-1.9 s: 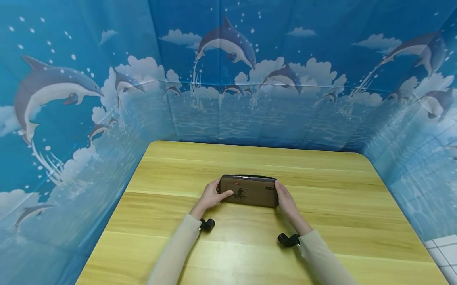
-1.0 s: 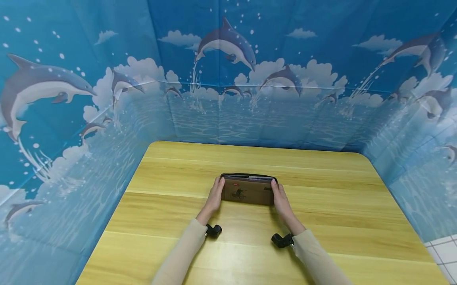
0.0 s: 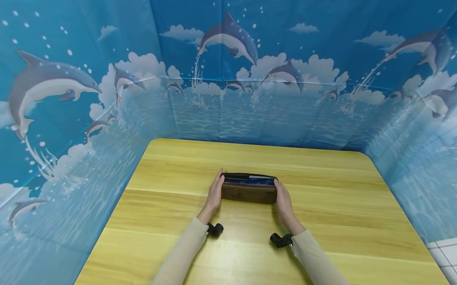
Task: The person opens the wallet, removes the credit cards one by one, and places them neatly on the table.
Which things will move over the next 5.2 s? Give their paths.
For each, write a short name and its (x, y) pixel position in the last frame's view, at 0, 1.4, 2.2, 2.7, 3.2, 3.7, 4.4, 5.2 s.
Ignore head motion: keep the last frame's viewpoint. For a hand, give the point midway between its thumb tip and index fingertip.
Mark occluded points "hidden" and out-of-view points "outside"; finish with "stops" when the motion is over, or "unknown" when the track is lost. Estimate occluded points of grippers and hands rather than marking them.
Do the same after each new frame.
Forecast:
left hand: (230, 172) (230, 174) (230, 177) (231, 179) (231, 183) (232, 186) (232, 187) (232, 189)
right hand: (284, 180) (283, 176) (282, 177) (282, 181) (281, 184) (281, 187) (281, 190) (281, 193)

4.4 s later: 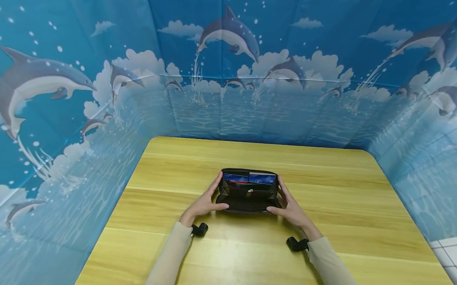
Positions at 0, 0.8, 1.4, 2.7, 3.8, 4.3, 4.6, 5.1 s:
right hand: (281, 192) (281, 194) (279, 192) (279, 188) (245, 166) (244, 168) stops

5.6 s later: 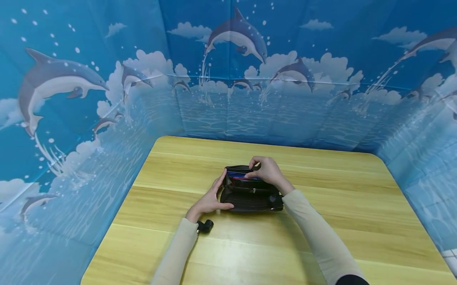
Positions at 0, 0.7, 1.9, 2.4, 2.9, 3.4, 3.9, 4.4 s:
black credit card: hidden hidden (240, 170) (240, 171) (240, 171) (240, 171) (241, 168) (249, 163)
right hand: (254, 174) (255, 171) (254, 173) (255, 175) (255, 175) (255, 172) (257, 166) (265, 159)

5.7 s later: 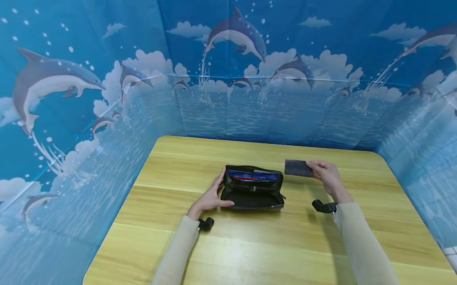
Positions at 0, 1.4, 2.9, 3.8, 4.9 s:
black credit card: (299, 168) (297, 188) (297, 190) stops
right hand: (313, 163) (310, 184) (311, 187) (311, 188) (282, 171)

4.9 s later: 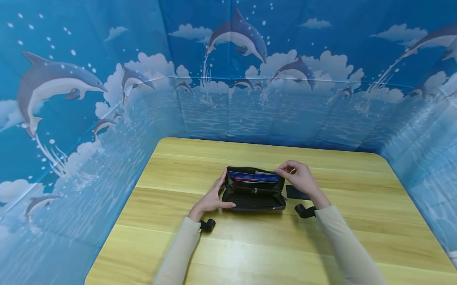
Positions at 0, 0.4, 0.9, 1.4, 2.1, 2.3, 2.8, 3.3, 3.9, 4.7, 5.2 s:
right hand: (284, 172) (274, 175) (276, 174) (278, 176) (278, 175) (278, 175) (279, 176) (279, 176) (278, 175) (278, 171) (277, 171)

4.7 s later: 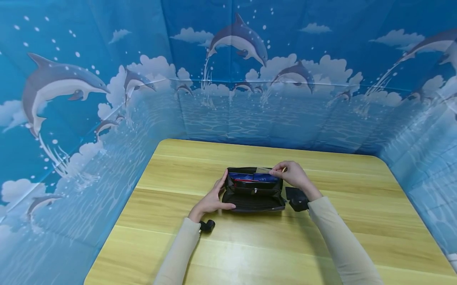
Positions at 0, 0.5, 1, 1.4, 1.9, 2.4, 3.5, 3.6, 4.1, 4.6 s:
gold and cream credit card: (268, 172) (267, 173) (268, 173) (268, 171) (268, 170) (268, 169) (284, 161) (286, 161) (294, 162) (304, 166)
right hand: (278, 173) (277, 173) (278, 175) (279, 172) (279, 171) (280, 167) (294, 159) (295, 159) (304, 163) (317, 167)

